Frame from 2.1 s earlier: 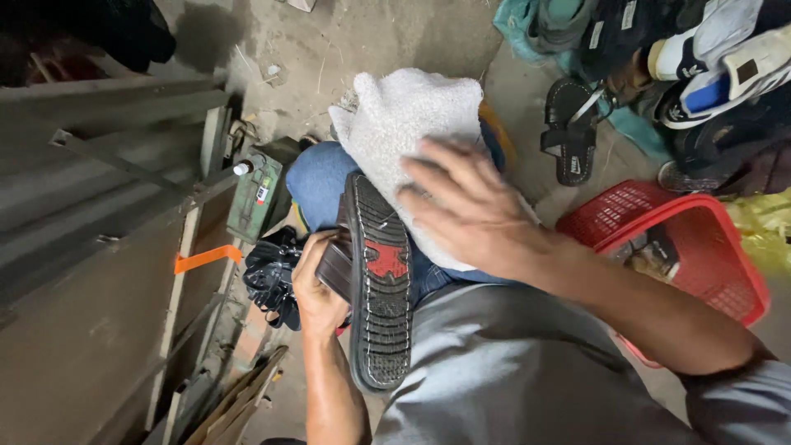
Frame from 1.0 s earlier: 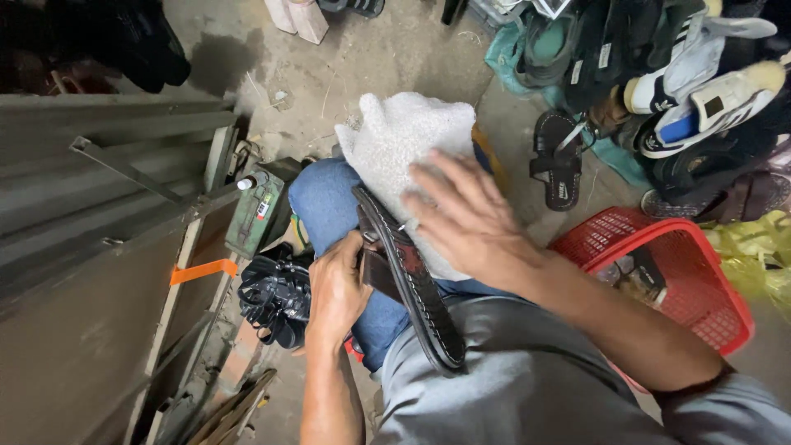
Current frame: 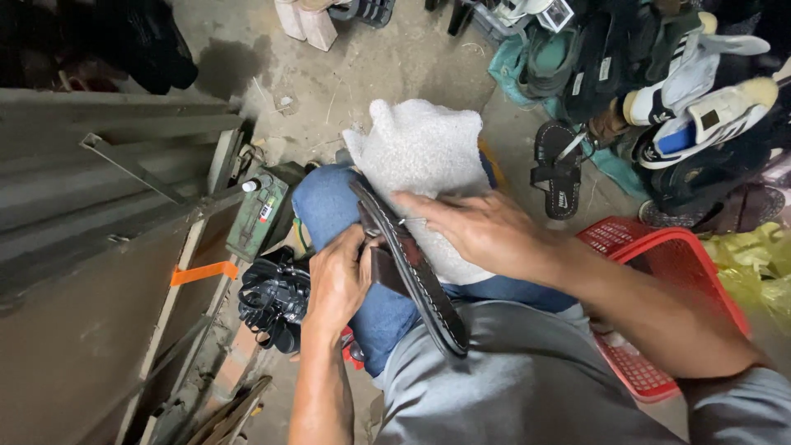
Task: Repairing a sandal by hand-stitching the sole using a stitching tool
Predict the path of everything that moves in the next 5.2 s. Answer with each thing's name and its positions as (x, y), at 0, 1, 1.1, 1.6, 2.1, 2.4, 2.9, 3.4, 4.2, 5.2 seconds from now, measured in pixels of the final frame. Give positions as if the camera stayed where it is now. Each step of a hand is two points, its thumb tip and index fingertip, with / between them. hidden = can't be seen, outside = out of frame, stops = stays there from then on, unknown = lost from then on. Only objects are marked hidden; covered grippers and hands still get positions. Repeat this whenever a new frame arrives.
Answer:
dark brown sandal with white stitching: (407, 265) (412, 282) (410, 280) (405, 265) (405, 257) (400, 258) (416, 250) (382, 262) (378, 215) (395, 242)
stitching awl: (373, 236) hidden hidden hidden (364, 248) (313, 285) (333, 268) (345, 270) (353, 284) (369, 277)
left hand: (374, 241)/(372, 251) (372, 247)/(365, 263) (368, 249)/(364, 254) (377, 241)/(367, 234) (373, 238)/(355, 252) (339, 270)/(311, 306) (357, 262)/(342, 289) (366, 261)/(355, 286) (378, 271)/(344, 301) (376, 255)/(371, 274)
right hand: (435, 222)/(396, 193) (420, 253)/(361, 225) (422, 256)/(347, 228) (423, 253)/(357, 222) (425, 244)/(361, 218) (425, 250)/(358, 218) (455, 270)/(441, 266) (410, 268)/(396, 265) (356, 249)/(370, 253) (397, 275)/(385, 212)

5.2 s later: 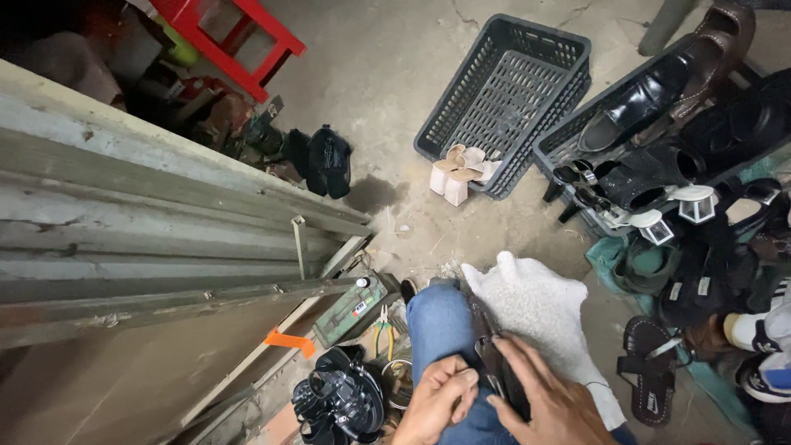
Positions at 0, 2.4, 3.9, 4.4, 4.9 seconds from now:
dark brown sandal with white stitching: (497, 368) (506, 381) (512, 380) (540, 378) (541, 376)
stitching awl: (462, 393) (465, 375) (484, 376) (513, 394) (505, 369)
left hand: (473, 374)/(465, 391) (484, 364)/(482, 366) (484, 385)/(495, 370) (509, 391)/(500, 350) (502, 360)/(500, 348)

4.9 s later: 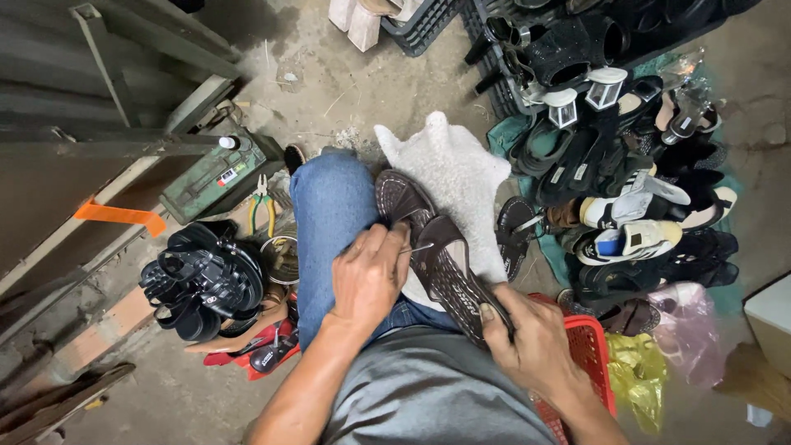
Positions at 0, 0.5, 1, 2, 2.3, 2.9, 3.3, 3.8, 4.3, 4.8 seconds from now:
dark brown sandal with white stitching: (441, 257) (426, 264) (426, 265) (424, 269) (423, 269) (417, 270) (426, 272) (431, 269) (483, 246) (493, 250)
stitching awl: (407, 251) (362, 252) (357, 276) (397, 262) (395, 261) (388, 258) (395, 256) (409, 249) (422, 255) (393, 259)
left hand: (405, 242)/(404, 229) (396, 251)/(401, 252) (376, 271)/(379, 271) (391, 263)/(392, 259) (392, 261)/(393, 258) (390, 262)/(389, 259) (397, 262)/(396, 257) (405, 253)/(405, 251) (439, 253)/(440, 251) (391, 292)/(391, 251)
right hand: (487, 311)/(486, 295) (458, 327)/(469, 325) (459, 332)/(468, 322) (539, 313)/(555, 339) (543, 277)/(562, 257) (527, 320)/(539, 329) (460, 391)/(473, 286) (460, 375)/(476, 340) (507, 273)/(508, 272) (514, 271)/(510, 270)

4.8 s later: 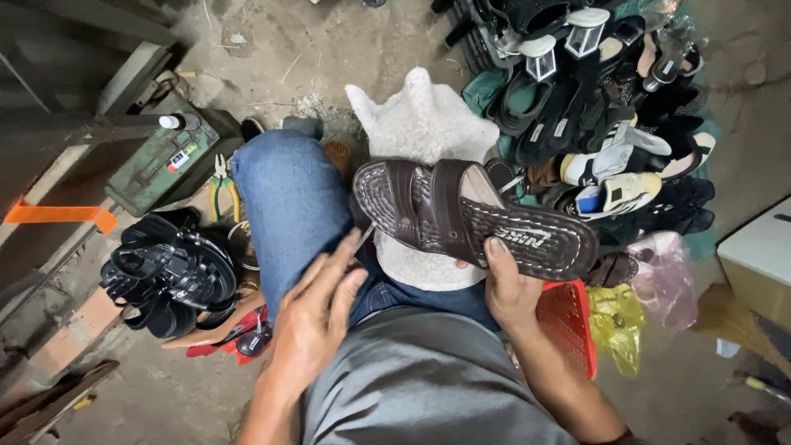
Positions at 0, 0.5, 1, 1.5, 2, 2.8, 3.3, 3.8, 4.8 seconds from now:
dark brown sandal with white stitching: (470, 220) (476, 211) (471, 197) (473, 200) (473, 202) (409, 242) (370, 264) (347, 266) (352, 282)
stitching awl: (360, 242) (393, 224) (407, 219) (418, 219) (419, 219) (359, 227) hidden hidden hidden
left hand: (361, 278)/(357, 233) (386, 273)/(391, 227) (396, 267)/(400, 229) (399, 275)/(410, 225) (402, 274)/(412, 223) (341, 246)/(367, 216) (332, 236)/(318, 254) (328, 242)/(306, 265) (323, 247)/(321, 269)
right hand: (492, 241)/(488, 239) (500, 235)/(493, 243) (502, 211)/(497, 194) (502, 214)/(488, 208) (501, 216)/(487, 216) (419, 271)/(417, 225) (404, 284)/(406, 219) (403, 299)/(399, 232) (427, 235)/(411, 232)

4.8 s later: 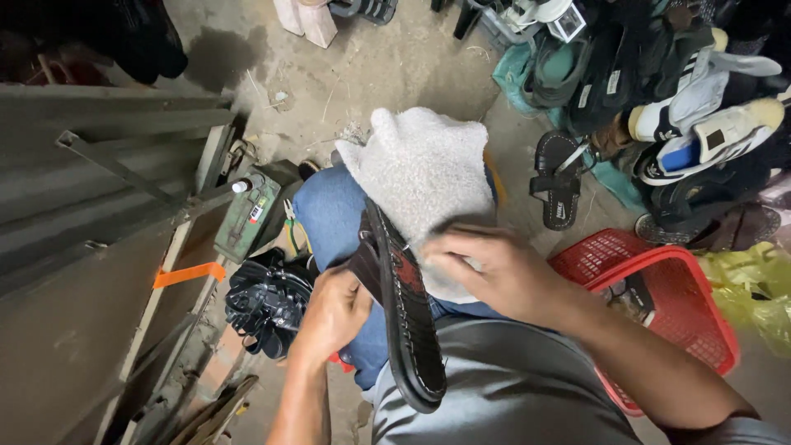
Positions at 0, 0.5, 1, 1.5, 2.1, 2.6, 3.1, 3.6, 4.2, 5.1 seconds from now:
dark brown sandal with white stitching: (398, 303) (407, 296) (411, 299) (399, 302) (397, 302) (455, 263) (459, 254) (456, 253) (444, 261) (449, 252)
stitching awl: hidden hidden hidden (320, 311) (344, 297) (361, 286) (378, 270) (398, 280) (403, 288) (409, 276)
left hand: (362, 277)/(364, 297) (373, 279)/(377, 289) (391, 278)/(373, 294) (347, 315)/(317, 331) (328, 304)/(354, 320) (355, 296)/(374, 319) (368, 276)/(388, 305) (398, 281)/(401, 273) (398, 294)/(394, 315) (392, 266)/(388, 236)
right hand: (435, 260)/(421, 259) (434, 255)/(397, 222) (448, 258)/(383, 250) (430, 277)/(406, 248) outside/(398, 400) (500, 320)/(485, 268) (509, 302)/(522, 314) (504, 296)/(520, 309) (491, 306)/(504, 322) (499, 291)/(514, 310)

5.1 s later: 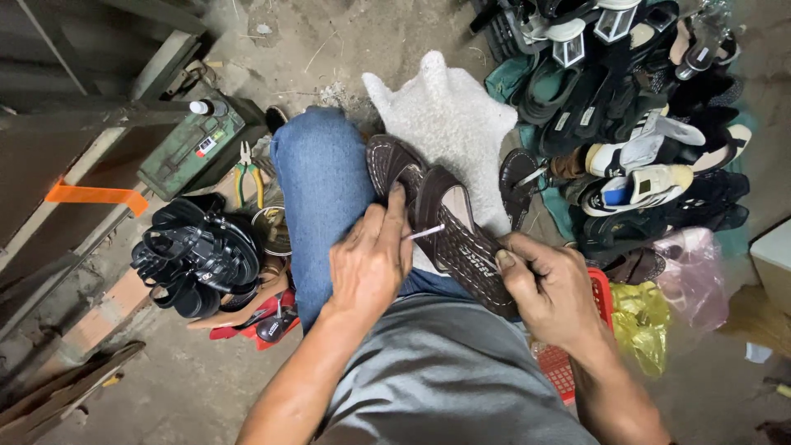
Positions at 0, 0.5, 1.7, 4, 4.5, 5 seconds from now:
dark brown sandal with white stitching: (444, 226) (430, 231) (384, 225) (413, 227) (417, 227) (409, 226)
stitching awl: (415, 235) (381, 235) (365, 237) (408, 230) (408, 233) (387, 222)
left hand: (398, 222)/(404, 188) (398, 227)/(398, 224) (376, 236)/(377, 234) (415, 230)/(407, 231) (414, 231)/(407, 235) (396, 219)/(383, 232)
right hand: (505, 263)/(510, 285) (477, 279)/(481, 262) (448, 243)/(441, 250) unknown

